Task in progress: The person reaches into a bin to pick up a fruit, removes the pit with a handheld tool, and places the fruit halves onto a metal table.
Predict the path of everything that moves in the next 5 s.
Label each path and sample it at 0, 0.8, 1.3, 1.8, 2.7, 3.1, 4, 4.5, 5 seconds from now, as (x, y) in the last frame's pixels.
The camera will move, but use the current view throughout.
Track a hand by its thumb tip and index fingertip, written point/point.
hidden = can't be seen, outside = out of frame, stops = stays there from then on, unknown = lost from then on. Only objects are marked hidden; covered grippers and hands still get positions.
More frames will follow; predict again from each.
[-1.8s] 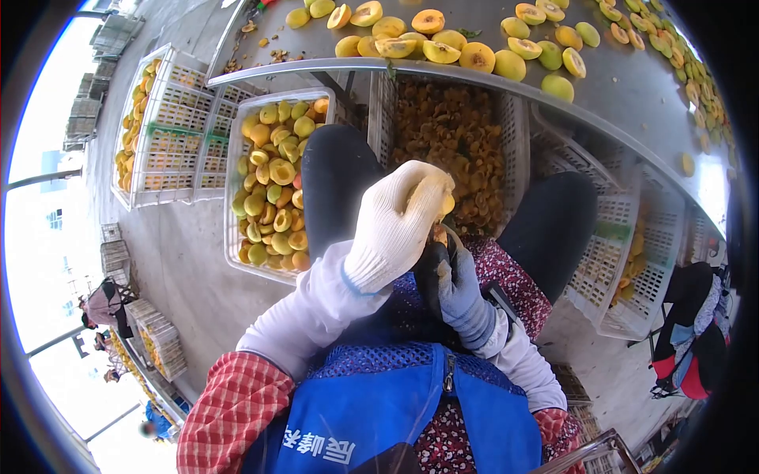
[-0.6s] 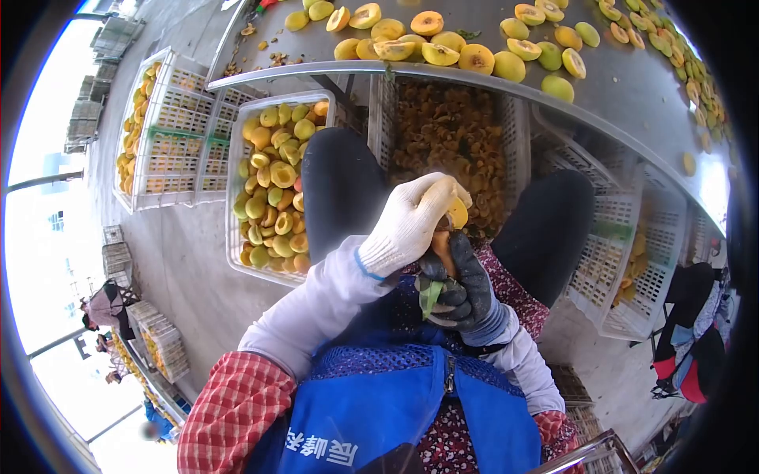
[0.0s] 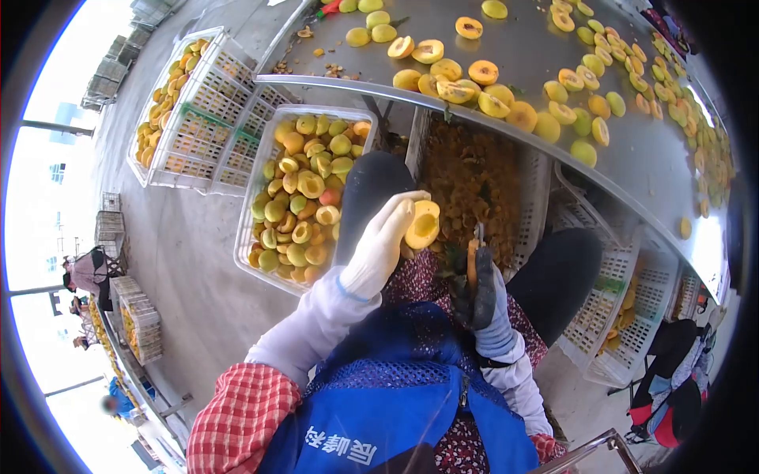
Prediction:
wooden-handled pitting tool: (473, 258) (471, 241) (472, 237) (493, 229) (470, 252) (477, 266) (456, 267) (470, 268) (496, 251)
orange peach half: (407, 81) (407, 81) (407, 81) (423, 62) (485, 217) (488, 228) (448, 225) (470, 225) (395, 196)
left hand: (405, 202)/(426, 198) (350, 140)/(349, 130) (371, 72)/(364, 62) (432, 75)/(421, 52) (479, 207)/(489, 197) (481, 198)/(500, 203) (447, 219)/(442, 197) (468, 210)/(466, 189) (364, 165)/(371, 150)
right hand: (485, 252)/(463, 262) (480, 220)/(465, 238) (481, 218)/(466, 234) (504, 208)/(482, 220) (466, 269)/(465, 244) (496, 253)/(466, 283) (456, 284)/(464, 257) (462, 289)/(477, 250) (489, 262)/(483, 248)

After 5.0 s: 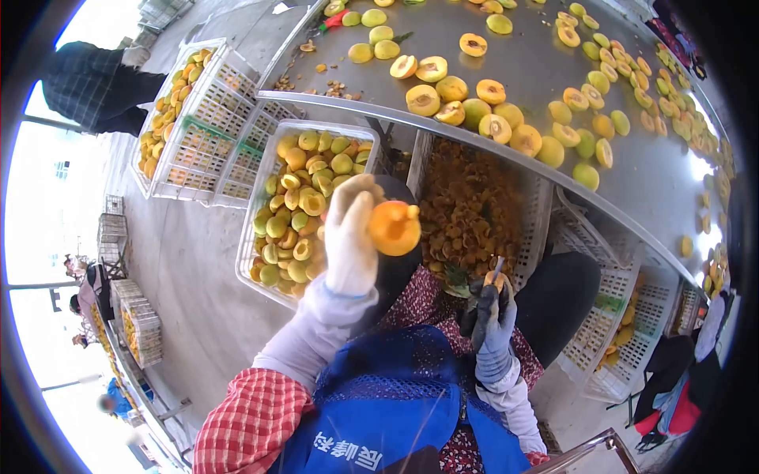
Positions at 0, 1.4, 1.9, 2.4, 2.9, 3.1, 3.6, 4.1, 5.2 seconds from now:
wooden-handled pitting tool: (493, 282) (463, 249) (459, 246) (458, 241) (462, 245) (464, 245) (461, 244) (456, 247) (502, 226)
large yellow peach half: (423, 101) (423, 101) (423, 101) (423, 101) (423, 101) (423, 101) (423, 101) (423, 101) (465, 196)
left hand: (363, 197)/(370, 180) (355, 165)/(350, 148) (349, 144)/(346, 125) (356, 152)/(356, 130) (360, 138)/(342, 136) (363, 142)/(353, 129) (346, 144)/(341, 152) (360, 160)/(353, 159) (466, 177)/(467, 183)
right hand: (485, 293)/(481, 277) (465, 239)/(456, 251) (461, 230)/(455, 245) (460, 224)/(455, 238) (465, 228)/(455, 243) (467, 229)/(456, 243) (464, 227)/(456, 241) (456, 231)/(452, 243) (511, 238)/(488, 226)

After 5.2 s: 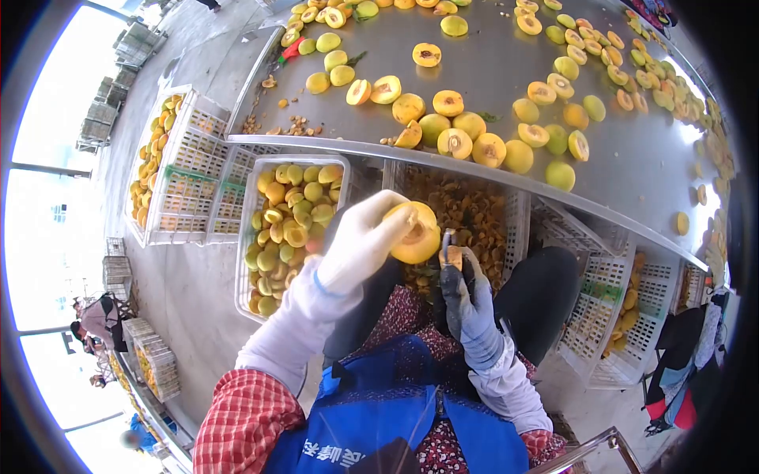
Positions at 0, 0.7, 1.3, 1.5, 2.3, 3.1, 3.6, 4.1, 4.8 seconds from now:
wooden-handled pitting tool: (452, 257) (423, 324) (429, 325) (473, 301) (415, 329) (423, 329) (432, 345) (427, 310) (416, 298)
large yellow peach half: (412, 232) (414, 299) (420, 302) (433, 304) (401, 312) (420, 309) (444, 309) (346, 280) hidden
left hand: (409, 215)/(414, 218) (415, 293)/(422, 284) (422, 294)/(427, 286) (427, 307)/(432, 272) (395, 303)/(405, 286) (422, 297)/(433, 298) (442, 297)/(456, 303) (314, 262)/(350, 263) (288, 296)/(281, 290)
right hand: (459, 270)/(441, 257) (417, 344)/(430, 315) (420, 344)/(425, 316) (447, 319)/(450, 287) (413, 344)/(419, 328) (423, 350)/(416, 323) (448, 330)/(423, 358) (442, 298)/(416, 315) (421, 274)/(409, 289)

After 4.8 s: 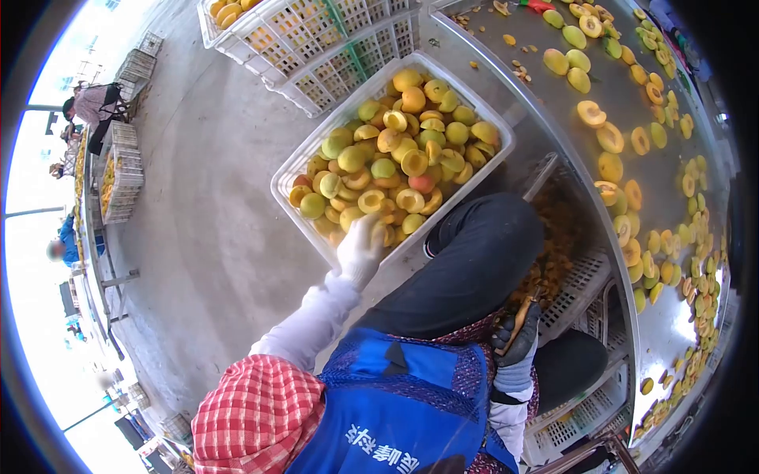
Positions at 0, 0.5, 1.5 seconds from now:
left hand: (382, 230)/(376, 216) (442, 169)/(444, 154) (479, 151)/(477, 134)
right hand: (537, 306)/(518, 311) (543, 307)/(524, 311) (544, 294)/(529, 293)

